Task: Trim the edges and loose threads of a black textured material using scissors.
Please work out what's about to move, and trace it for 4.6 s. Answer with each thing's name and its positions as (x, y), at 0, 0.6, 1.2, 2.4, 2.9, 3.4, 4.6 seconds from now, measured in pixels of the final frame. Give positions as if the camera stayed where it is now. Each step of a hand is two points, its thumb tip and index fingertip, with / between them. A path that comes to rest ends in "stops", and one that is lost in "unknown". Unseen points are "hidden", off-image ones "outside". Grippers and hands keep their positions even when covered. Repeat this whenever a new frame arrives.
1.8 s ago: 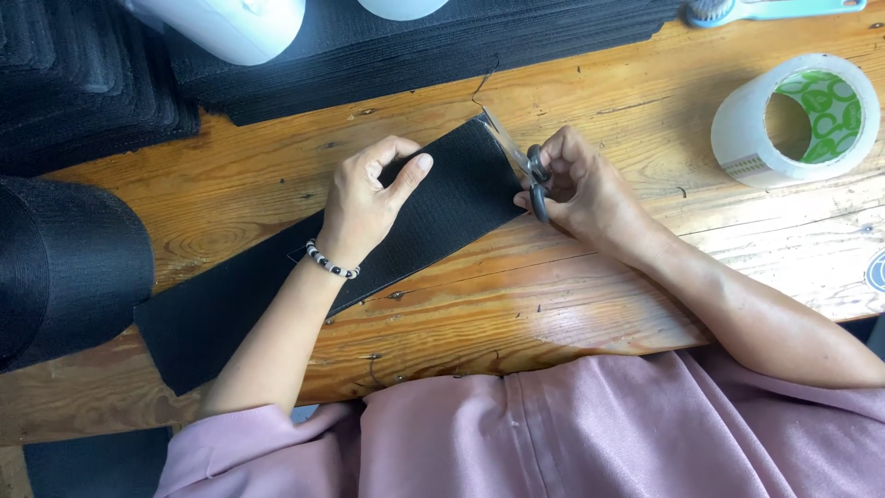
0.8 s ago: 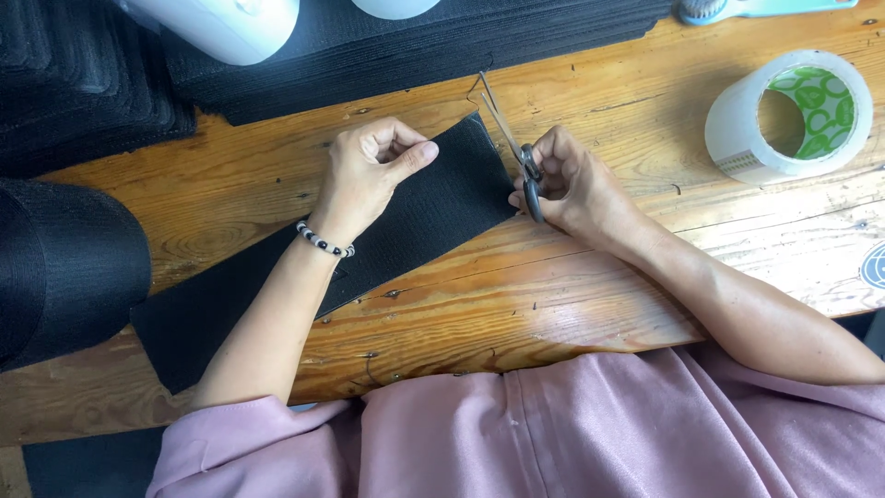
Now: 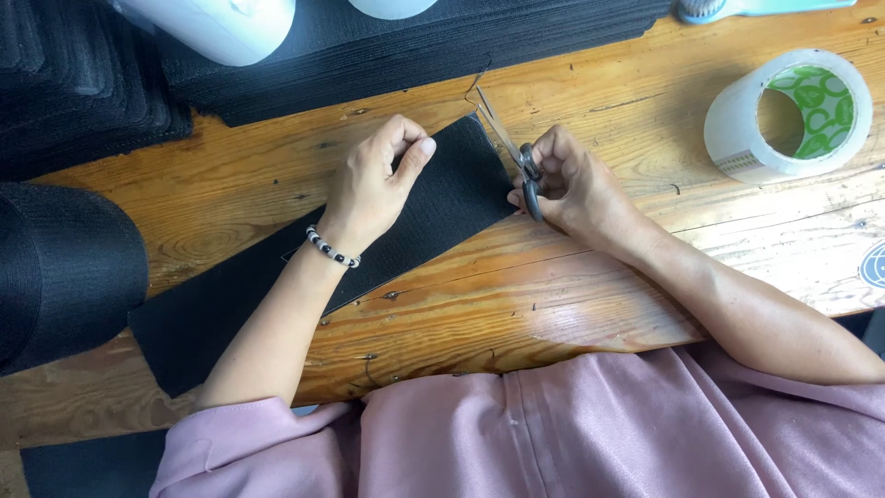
black-handled scissors: (519, 158) (521, 159) (520, 164) (521, 164) (524, 157) (527, 151) (526, 192)
black textured fabric strip: (340, 252) (341, 251) (341, 251) (340, 250) (339, 250) (337, 249) (315, 246)
left hand: (429, 138)/(425, 149) (433, 140)/(435, 146) (434, 147)/(433, 154) (435, 150)/(430, 145) (431, 150)/(428, 140) (426, 148)/(423, 135) (368, 117)/(367, 100)
right hand: (508, 194)/(527, 169) (510, 195)/(530, 164) (510, 199)/(528, 166) (512, 197)/(531, 164) (506, 200)/(528, 167) (508, 200)/(528, 167) (521, 224)/(526, 230)

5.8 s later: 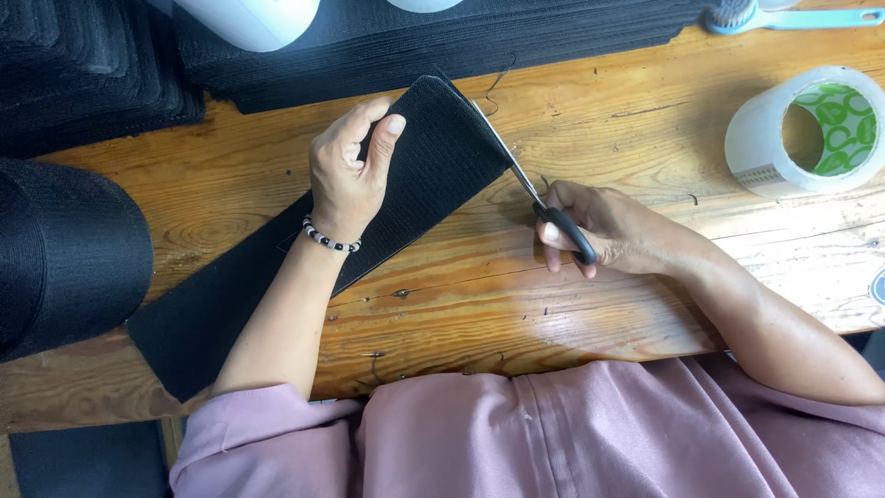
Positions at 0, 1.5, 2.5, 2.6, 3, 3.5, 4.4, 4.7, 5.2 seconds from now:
left hand: (393, 118)/(393, 102) (393, 121)/(394, 108) (395, 123)/(392, 127) (394, 124)/(393, 128) (393, 123)/(391, 131) (402, 130)/(395, 135) (407, 130)/(400, 135) (405, 129)/(400, 135) (415, 134)/(406, 141)
right hand: (535, 235)/(547, 240) (528, 241)/(545, 238) (534, 238)/(556, 220) stops

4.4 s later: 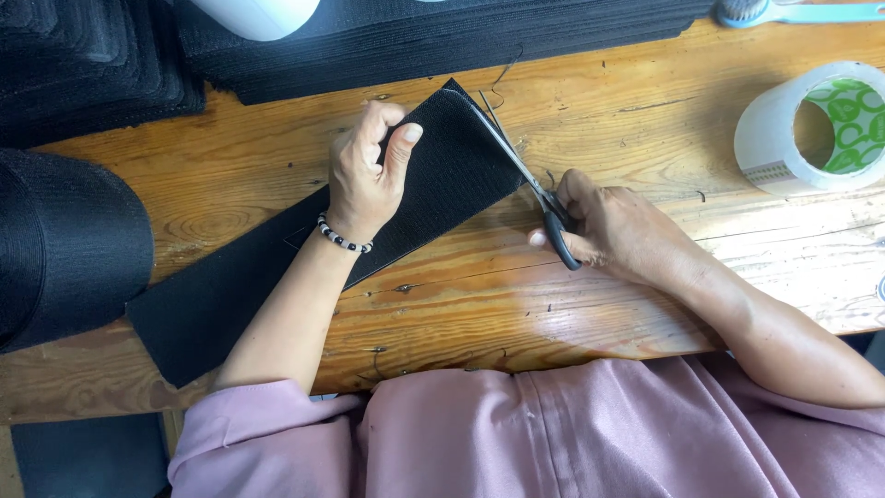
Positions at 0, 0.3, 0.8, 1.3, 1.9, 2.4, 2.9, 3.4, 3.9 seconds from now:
left hand: (413, 123)/(405, 128) (411, 121)/(405, 128) (421, 127)/(411, 134) (418, 124)/(416, 128) (420, 128)/(420, 122) (420, 127)/(421, 119) (424, 132)/(425, 122) stops

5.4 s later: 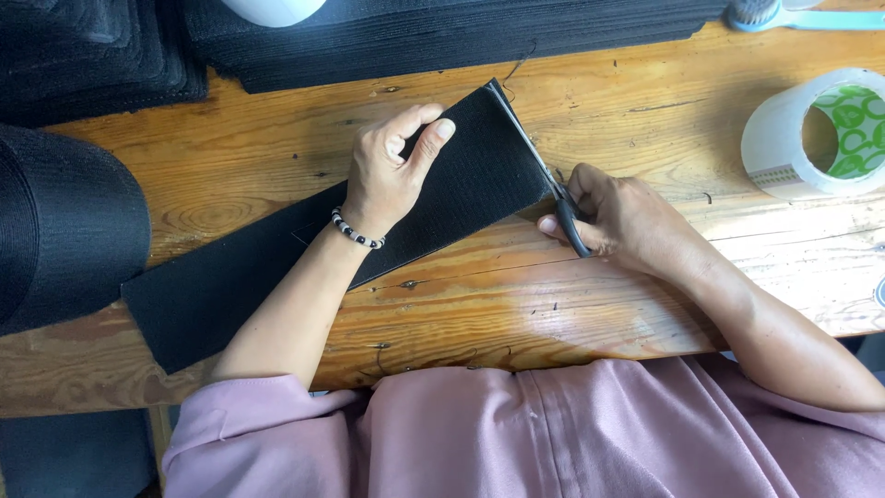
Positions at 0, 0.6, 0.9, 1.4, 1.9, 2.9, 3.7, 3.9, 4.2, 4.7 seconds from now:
left hand: (447, 124)/(448, 116) (453, 122)/(451, 115) (449, 122)/(451, 118) (453, 125)/(457, 123) (453, 124)/(455, 125) (461, 128)/(458, 131) (460, 131)/(461, 138) stops

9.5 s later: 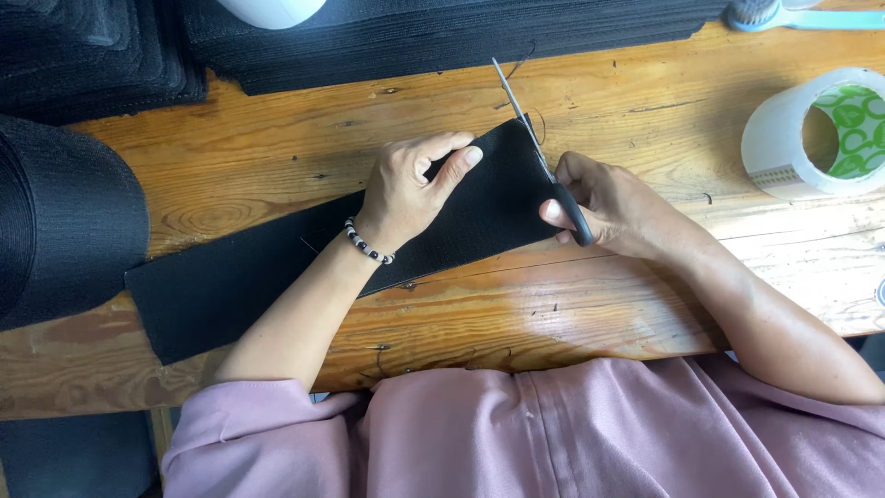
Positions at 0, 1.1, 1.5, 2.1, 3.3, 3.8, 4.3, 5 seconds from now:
black-handled scissors: (548, 169) (546, 168) (547, 167) (550, 164) (587, 144) (585, 133) (701, 78) (652, 86)
left hand: (473, 149)/(475, 143) (473, 149)/(477, 143) (475, 150)/(479, 143) (482, 158)/(487, 150) (471, 151)/(472, 149) (469, 143)/(461, 131) (449, 138)/(434, 129) (455, 144)/(449, 119)
right hand: (534, 214)/(558, 210) (536, 211)/(560, 206) (535, 211)/(557, 207) (534, 206)/(556, 205) (552, 205)/(560, 172) (559, 189)/(563, 173) (657, 123)/(672, 106) (621, 114)/(637, 106)

